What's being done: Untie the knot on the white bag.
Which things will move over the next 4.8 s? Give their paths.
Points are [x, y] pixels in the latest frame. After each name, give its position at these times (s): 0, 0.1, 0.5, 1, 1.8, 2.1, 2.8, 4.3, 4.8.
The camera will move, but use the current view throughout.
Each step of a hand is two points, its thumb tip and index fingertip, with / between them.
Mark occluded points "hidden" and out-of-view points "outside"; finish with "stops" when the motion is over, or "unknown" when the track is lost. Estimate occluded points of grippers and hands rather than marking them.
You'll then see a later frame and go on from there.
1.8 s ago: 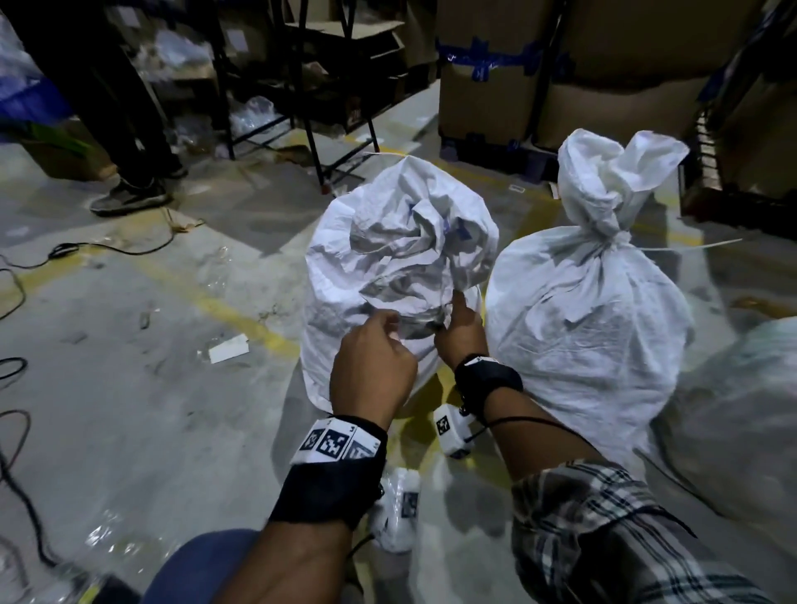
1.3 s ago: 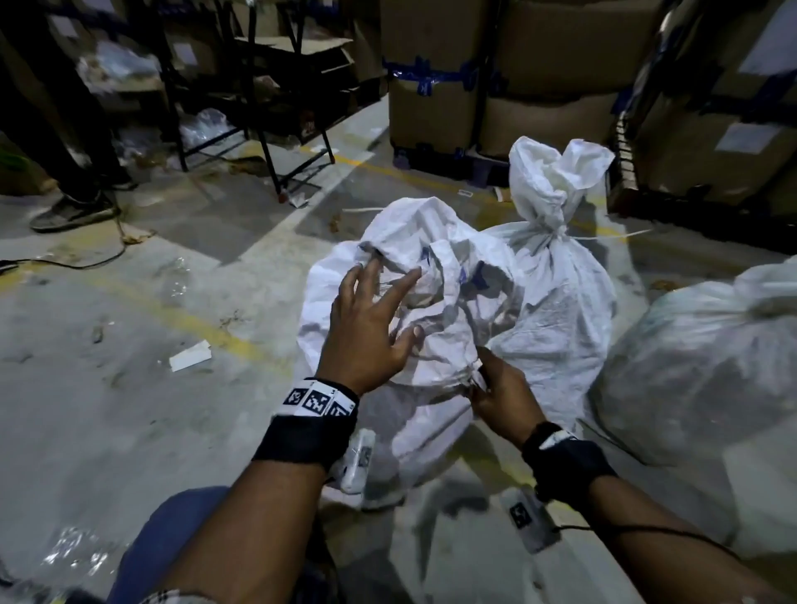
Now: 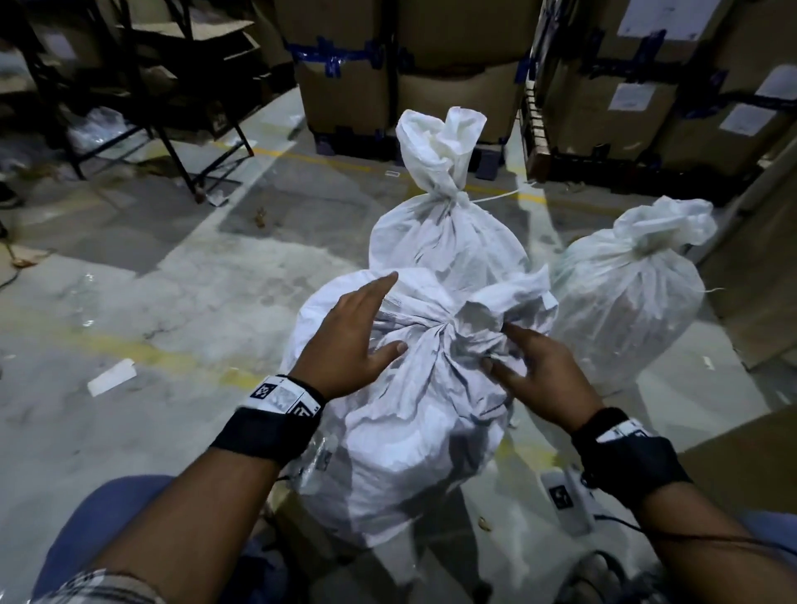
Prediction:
white woven sack: [405, 399] [407, 401] [399, 400] [398, 405] [393, 404] [389, 408] [380, 401] [396, 429] [392, 421]
white zip tie: [193, 143] [193, 143] [193, 143] [193, 143] [193, 143] [193, 143] [193, 143] [462, 361] [461, 354]
left hand: [406, 344]/[393, 278] [413, 339]/[404, 272] [442, 396]/[462, 372] [416, 380]/[450, 376] [367, 349]/[374, 288] [352, 360]/[357, 312] [464, 418]/[406, 388] [409, 367]/[401, 366] [392, 362]/[392, 349]
right hand: [486, 360]/[494, 320] [483, 376]/[485, 335] [563, 321]/[548, 310] [469, 396]/[485, 340] [472, 409]/[474, 371] [449, 483]/[444, 438] [465, 382]/[459, 371] [431, 371]/[446, 373] [420, 377]/[429, 378]

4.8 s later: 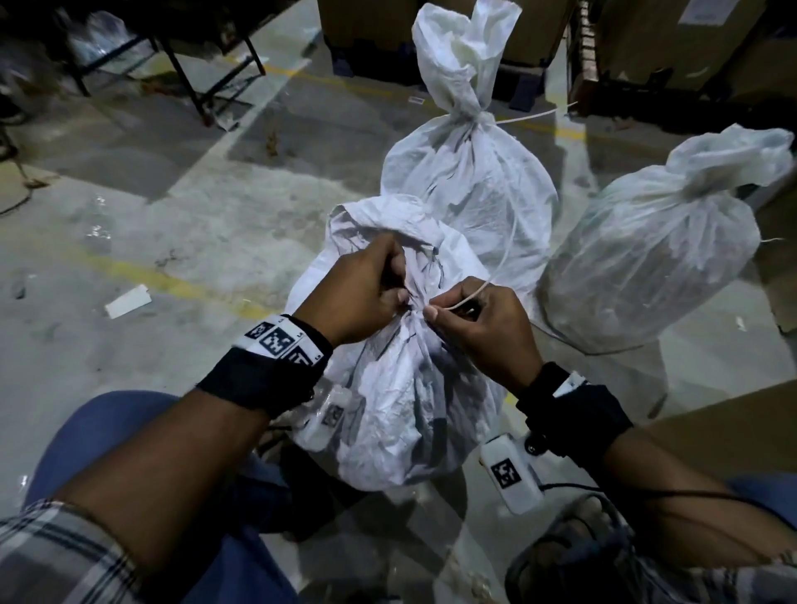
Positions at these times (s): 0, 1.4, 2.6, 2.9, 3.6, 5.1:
white woven sack: [396, 355] [408, 359] [410, 363] stops
white zip tie: [476, 293] [473, 293] [462, 299] [468, 297] [446, 325] [461, 314]
left hand: [400, 293]/[400, 278] [443, 310]/[449, 301] [443, 313]/[437, 312] [443, 313]/[429, 311] [440, 327]/[436, 322] [444, 330]/[442, 322]
right hand: [430, 311]/[439, 313] [464, 295]/[462, 300] [455, 303]/[453, 315] [441, 314]/[441, 305] [451, 317]/[466, 317] [450, 325]/[455, 323]

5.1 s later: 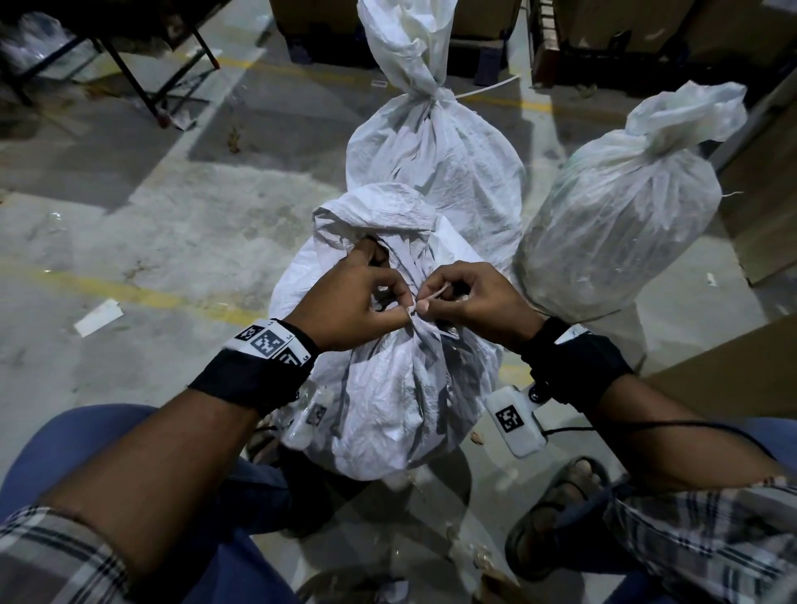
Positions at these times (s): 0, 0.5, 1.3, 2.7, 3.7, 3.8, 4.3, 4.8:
white zip tie: [432, 295] [435, 293] [415, 313] [425, 305] [459, 323] [429, 300] [424, 284] [460, 246]
left hand: [414, 313]/[412, 305] [413, 312]/[412, 306] [414, 317]/[414, 313] [412, 313]/[417, 310] [424, 300]/[422, 298] [426, 295]/[422, 294] [419, 284]/[419, 278] [426, 287]/[418, 284]
right hand: [420, 308]/[425, 305] [426, 303]/[429, 303] [419, 311]/[421, 298] [437, 297]/[439, 290] [475, 300]/[448, 297] [456, 315]/[430, 309] [418, 299]/[421, 284] [486, 223]/[486, 218]

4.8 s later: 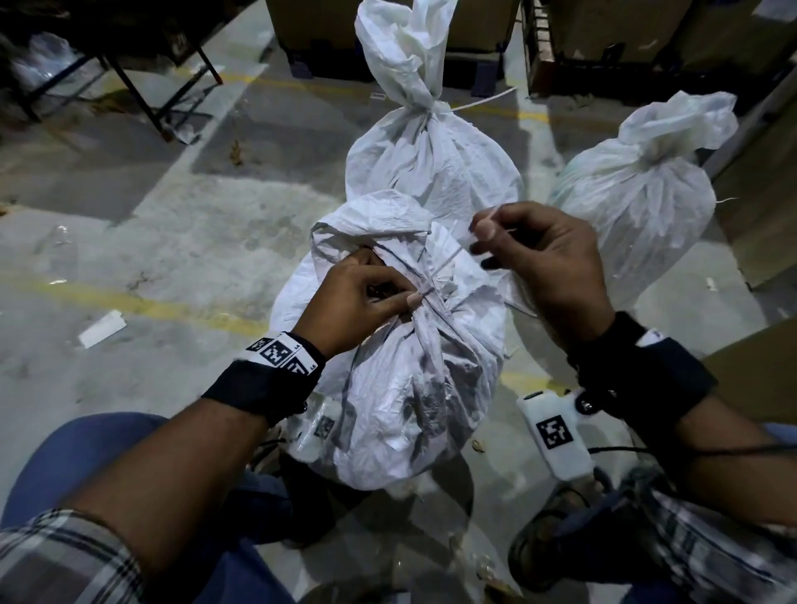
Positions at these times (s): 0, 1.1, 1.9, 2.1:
white zip tie: [455, 255] [445, 275] [460, 256] [492, 259]
left hand: [422, 296]/[414, 293] [419, 292]/[414, 307] [403, 259]/[405, 308] [410, 265]/[404, 305]
right hand: [479, 232]/[479, 228] [460, 259]/[477, 253] [462, 260]/[464, 257] [477, 246]/[482, 252]

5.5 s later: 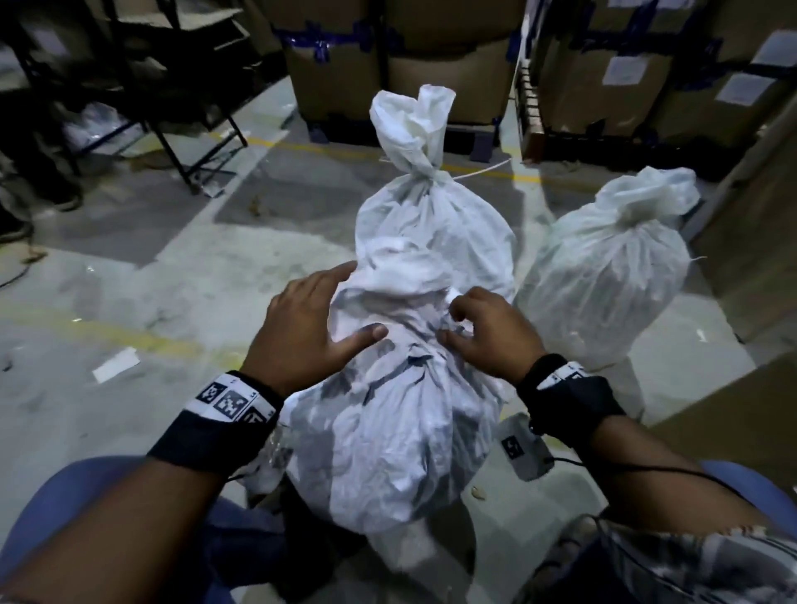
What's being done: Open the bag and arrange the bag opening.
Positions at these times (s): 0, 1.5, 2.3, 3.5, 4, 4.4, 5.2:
white woven sack: [392, 392] [435, 397] [405, 394] [418, 393] [417, 404] [424, 402] [431, 384]
left hand: [384, 330]/[358, 268] [446, 340]/[436, 318] [364, 299]/[343, 272] [402, 295]/[443, 259] [461, 270]/[469, 258] [476, 212]/[493, 189] [473, 201]/[497, 188]
right hand: [440, 337]/[457, 327] [503, 336]/[523, 316] [511, 353]/[523, 338] [489, 346]/[500, 348] [488, 304]/[498, 259] [491, 304]/[495, 271] [515, 214]/[488, 245]

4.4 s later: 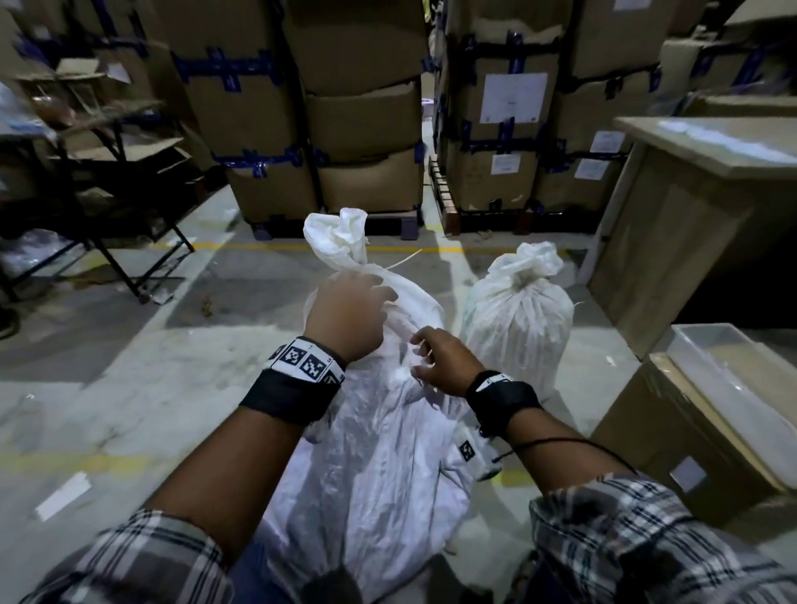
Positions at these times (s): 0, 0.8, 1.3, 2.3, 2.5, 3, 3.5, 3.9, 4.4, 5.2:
white woven sack: [371, 461] [367, 443] [363, 456] [371, 462] [375, 458] [379, 460] [369, 431] [350, 370] [347, 400] [336, 414]
left hand: [384, 312]/[394, 293] [377, 310]/[391, 298] [379, 329]/[398, 295] [343, 365]/[353, 370] [323, 377]/[339, 372] [356, 401]/[371, 367] [310, 374]/[323, 366] [258, 315]/[258, 299] [257, 346]/[269, 328] [292, 404]/[316, 391]
right hand: [413, 372]/[413, 346] [407, 313]/[395, 334] [410, 349]/[422, 338] [433, 418]/[446, 401] [437, 399]/[435, 391] [436, 407]/[423, 404] [465, 406]/[456, 385] [493, 308]/[477, 275] [395, 359]/[384, 342] [421, 397]/[398, 358]

